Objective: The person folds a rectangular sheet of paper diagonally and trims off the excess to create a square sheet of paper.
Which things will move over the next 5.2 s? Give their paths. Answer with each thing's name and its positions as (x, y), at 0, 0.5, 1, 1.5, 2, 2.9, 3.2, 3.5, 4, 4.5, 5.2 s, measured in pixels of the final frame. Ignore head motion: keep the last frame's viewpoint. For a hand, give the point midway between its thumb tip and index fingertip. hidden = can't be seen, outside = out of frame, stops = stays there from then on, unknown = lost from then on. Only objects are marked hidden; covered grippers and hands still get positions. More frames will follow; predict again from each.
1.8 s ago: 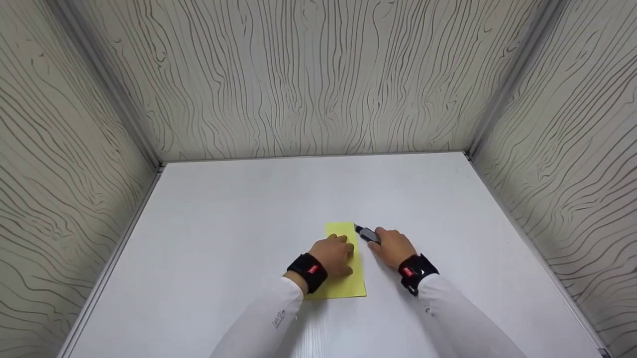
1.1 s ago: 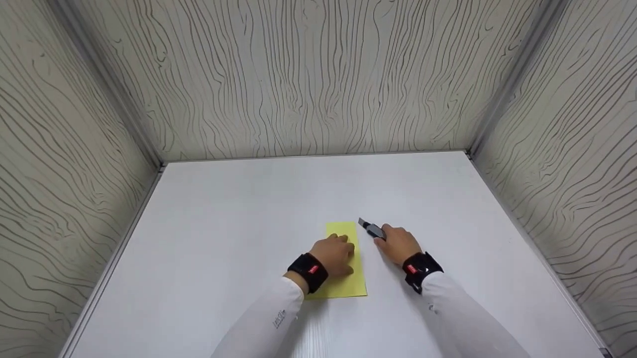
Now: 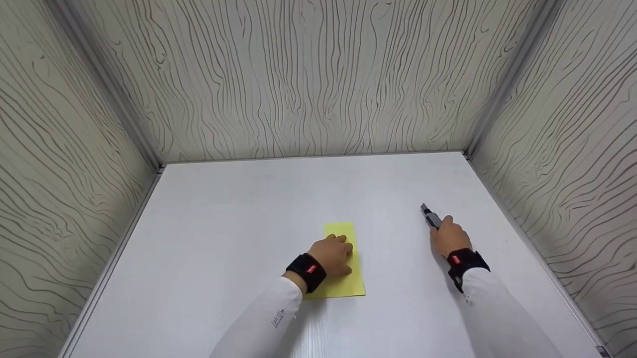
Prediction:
gray and black utility knife: (438, 224) (452, 230) (452, 230) (456, 239) stops
square yellow paper with diagonal fold: (323, 288) (323, 288) (323, 288) (323, 288) (321, 288) (325, 284) (326, 284) (326, 284) (327, 280) (330, 268) (337, 261)
narrow yellow paper strip: (345, 258) (345, 258) (345, 258) (345, 258) (344, 258) (344, 256) (344, 256) (344, 256) (345, 258) (347, 255) (360, 247)
left hand: (356, 272) (355, 271) (356, 273) (347, 273) (333, 278) stops
right hand: (445, 236) (460, 243) (457, 240) (395, 234) (356, 257) (348, 272) (347, 275) (347, 275) (346, 276) (347, 271) (359, 262)

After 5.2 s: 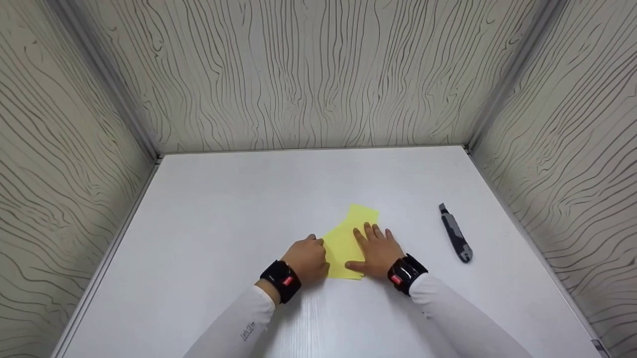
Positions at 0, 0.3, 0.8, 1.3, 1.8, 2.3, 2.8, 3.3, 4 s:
square yellow paper with diagonal fold: (336, 254) (338, 249) (336, 244) (336, 243) (336, 241) (336, 239) (335, 233) (333, 230) (330, 223)
narrow yellow paper strip: (359, 240) (371, 239) (388, 237) (395, 240) stops
left hand: (329, 272) (327, 275) (326, 270) (327, 267) (326, 270) (326, 268) (330, 263) (327, 264) (331, 254)
right hand: (358, 255) (370, 254) (391, 255) (395, 253) (370, 254) (365, 249) (356, 247) (359, 249) (357, 242)

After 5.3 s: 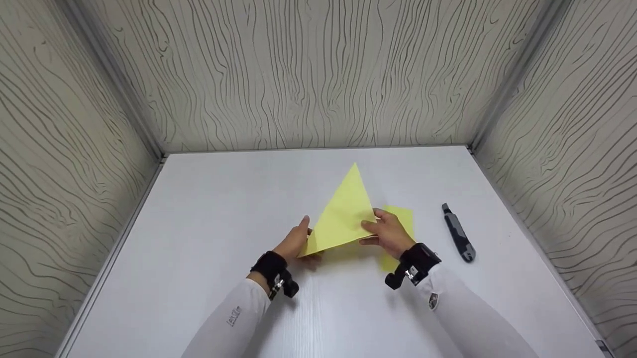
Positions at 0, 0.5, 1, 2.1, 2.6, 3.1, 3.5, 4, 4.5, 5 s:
square yellow paper with diagonal fold: (343, 214) (348, 219) (340, 223) (335, 234) stops
left hand: (321, 236) (324, 232) (319, 233) (321, 251) (332, 249) (335, 250) (335, 253) (322, 263) (306, 273) (304, 276)
right hand: (367, 227) (370, 235) (372, 250) (377, 267) (366, 252) (343, 249) (343, 247) (351, 238) (363, 226) (367, 222)

